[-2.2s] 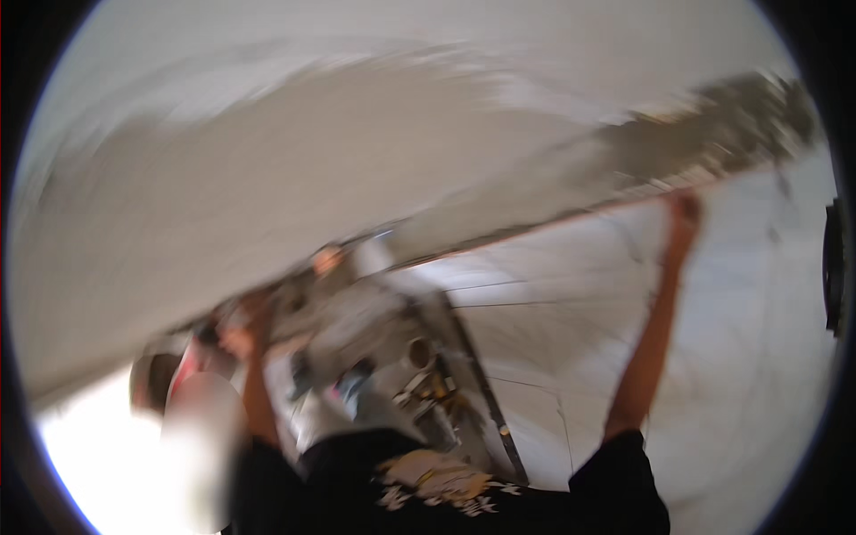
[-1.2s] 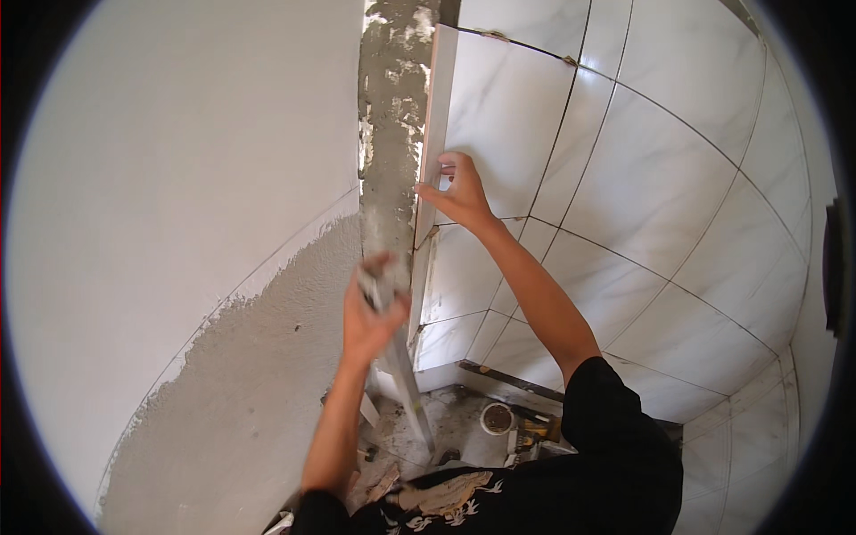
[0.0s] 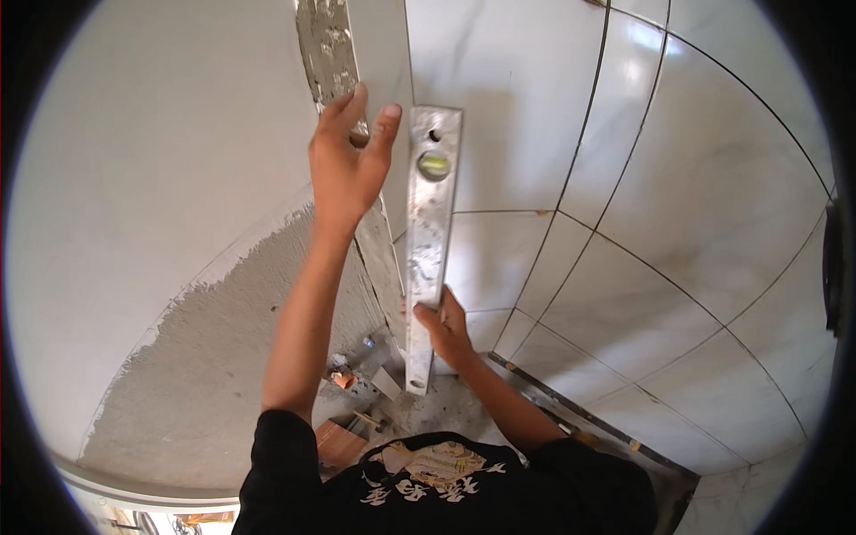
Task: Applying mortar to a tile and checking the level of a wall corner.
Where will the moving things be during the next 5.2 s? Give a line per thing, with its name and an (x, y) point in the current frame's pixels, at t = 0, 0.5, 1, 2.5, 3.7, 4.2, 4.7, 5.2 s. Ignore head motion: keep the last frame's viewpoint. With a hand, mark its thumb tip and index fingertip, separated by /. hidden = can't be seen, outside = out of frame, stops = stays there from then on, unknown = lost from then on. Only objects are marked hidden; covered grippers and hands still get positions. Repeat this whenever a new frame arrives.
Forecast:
metal spirit level: (427, 254) (497, 245) (484, 223) (454, 231) (439, 229) (432, 222) (444, 218) (434, 223)
narrow white tile strip: (385, 87) (406, 119) (393, 128) (395, 97) (391, 115) (387, 118) stops
left hand: (395, 117)/(358, 91) (387, 97)/(365, 56) (409, 100)/(381, 46) (391, 106)/(371, 58) (375, 74)/(344, 60) (374, 72)/(345, 60) (377, 78)/(349, 64) (371, 72)/(345, 58)
right hand: (416, 307)/(415, 287) (464, 279)/(474, 262) (457, 248)/(471, 237) (426, 237)/(433, 228) (417, 233)/(418, 223) (418, 232)/(425, 227) (426, 218)/(432, 215) (419, 227)/(428, 221)

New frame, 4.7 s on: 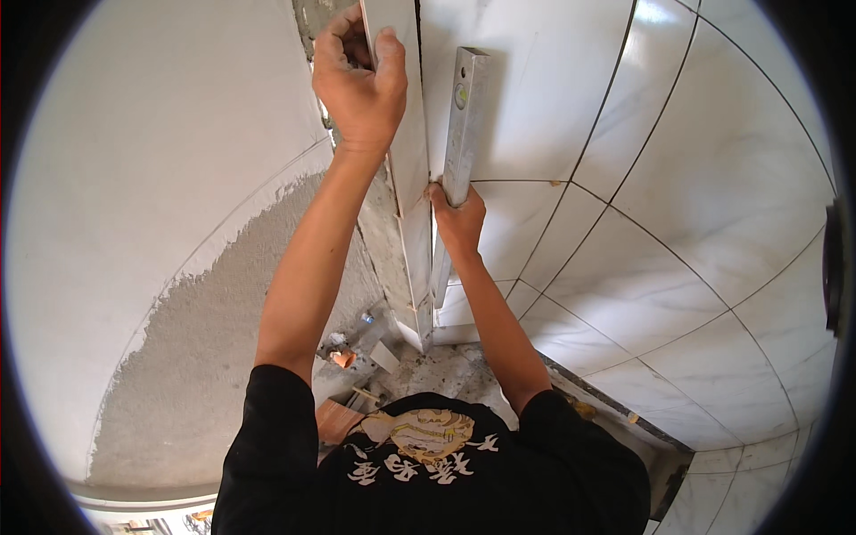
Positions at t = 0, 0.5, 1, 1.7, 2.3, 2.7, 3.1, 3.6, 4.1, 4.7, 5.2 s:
metal spirit level: (455, 187) (444, 193) (457, 189) (456, 193) (456, 192) (454, 193) (455, 194) (455, 193) (456, 193) (499, 200) (528, 236)
left hand: (396, 30)/(361, 14) (391, 22)/(358, 6) (398, 29)/(368, 11) (405, 27)/(385, 5) (403, 19)/(383, 4) (401, 18)/(381, 4) (401, 18)/(382, 5) (398, 20)/(379, 5) (399, 21)/(381, 5) (399, 30)/(381, 10) (412, 21)/(393, 10)
right hand: (436, 187)/(441, 184) (427, 197)/(437, 191) (430, 193)/(436, 194) (433, 196)/(439, 193) (432, 195)/(439, 197) (433, 197)/(438, 195) (432, 197)/(438, 196) (431, 196)/(438, 196) (432, 197)/(438, 195) (472, 195)/(484, 191) (494, 264)/(508, 251)

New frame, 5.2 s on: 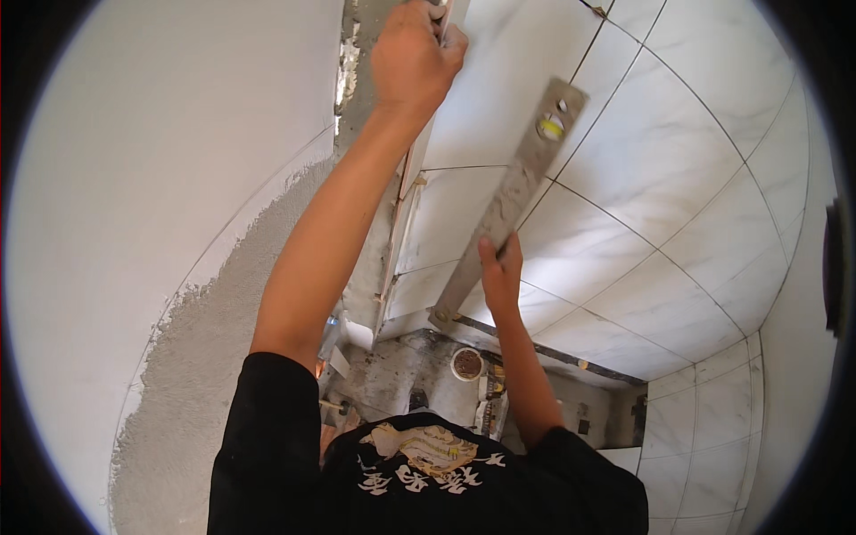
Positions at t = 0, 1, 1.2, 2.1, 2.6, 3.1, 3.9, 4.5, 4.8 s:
metal spirit level: (504, 211) (442, 145) (448, 146) stops
narrow white tile strip: (436, 80) (437, 71) (444, 70) (442, 68) (444, 66) (442, 72) (438, 77) (443, 62) (444, 63)
left hand: (451, 29)/(436, 15) (455, 41)/(458, 0) (456, 47)/(457, 4) (460, 57)/(460, 24) stops
right hand: (480, 237)/(485, 227) (435, 152)/(441, 144) stops

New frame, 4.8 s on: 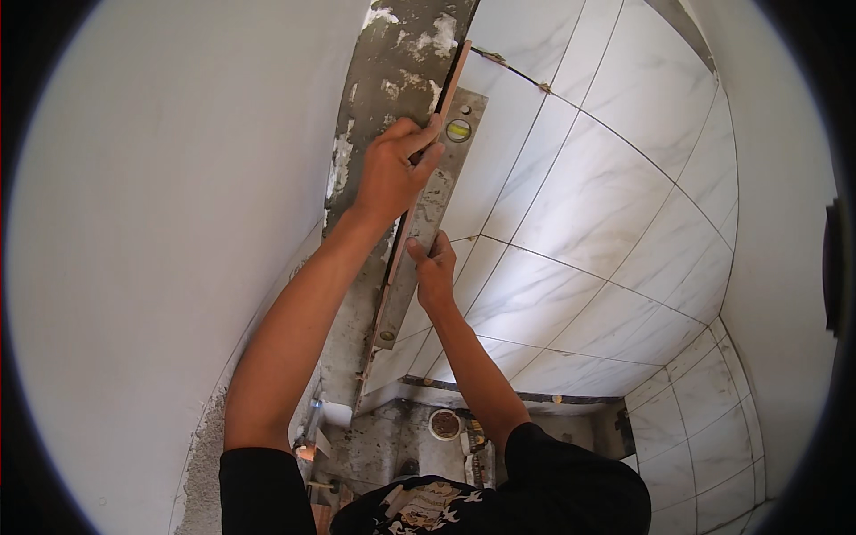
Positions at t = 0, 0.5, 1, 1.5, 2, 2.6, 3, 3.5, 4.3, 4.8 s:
metal spirit level: (424, 225) (425, 225) (423, 230) (425, 232) (424, 230) (427, 231) (423, 227) (426, 248) (474, 300) (452, 269)
narrow white tile strip: (427, 158) (427, 159) (423, 168) (425, 169) (423, 167) (429, 159) (427, 157) (423, 167) (415, 181) (416, 180)
right hand: (408, 240)/(415, 230) (410, 245)/(417, 234) (411, 241)/(416, 232) (412, 243)/(418, 235) (411, 244)/(417, 233) (410, 250)/(417, 238) (408, 247)/(416, 236) (415, 262)/(420, 256) (493, 289)/(461, 284) (452, 250)/(460, 235)

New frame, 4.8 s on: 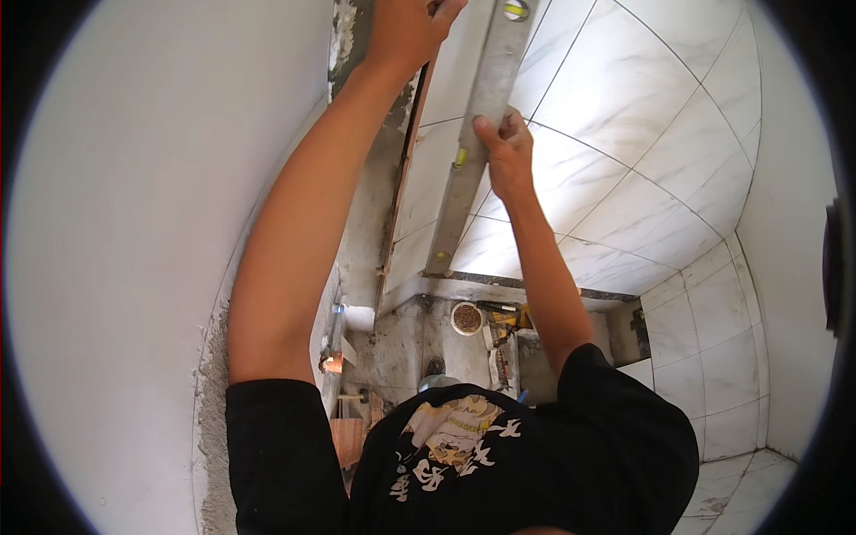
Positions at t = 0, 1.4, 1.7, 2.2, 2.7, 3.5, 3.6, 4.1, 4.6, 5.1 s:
metal spirit level: (476, 140) (441, 95) (441, 93) (442, 93) (441, 104) (439, 180) (434, 188) (410, 210) (406, 220) (405, 222)
narrow white tile strip: (432, 40) (443, 19) (443, 17) (444, 16) (438, 31) (418, 110) (418, 106) (420, 103) (419, 109) (415, 118)
right hand: (477, 118)/(482, 105) (437, 89)/(445, 80) (431, 89)/(442, 79) (429, 90)/(441, 78) (427, 107)/(439, 92) (432, 182)/(436, 163) (425, 198)/(429, 177) (404, 218)/(406, 201) (401, 225)/(400, 214) (400, 227)/(400, 217)

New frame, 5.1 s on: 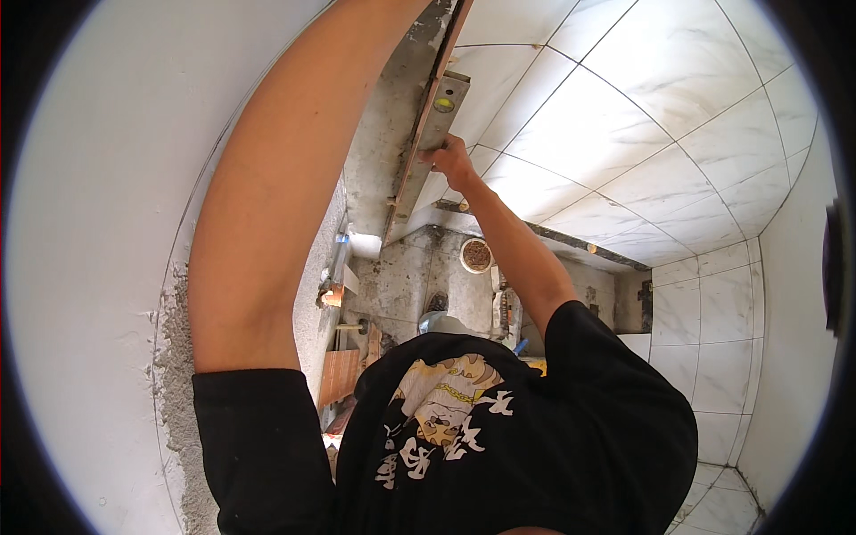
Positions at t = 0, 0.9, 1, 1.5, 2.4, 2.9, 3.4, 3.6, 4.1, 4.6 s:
metal spirit level: (425, 150) (428, 148) (427, 147) (428, 149) (429, 148) (428, 149) (444, 153) (522, 155) (560, 186) (450, 157)
right hand: (419, 155)/(420, 144) (419, 149)/(421, 141) (420, 149)/(423, 143) (420, 149)/(423, 143) (421, 148)/(422, 141) (421, 149)/(422, 141) (437, 156)/(437, 146) (527, 151)/(527, 143) (552, 183)/(550, 171) (447, 165)/(452, 151)

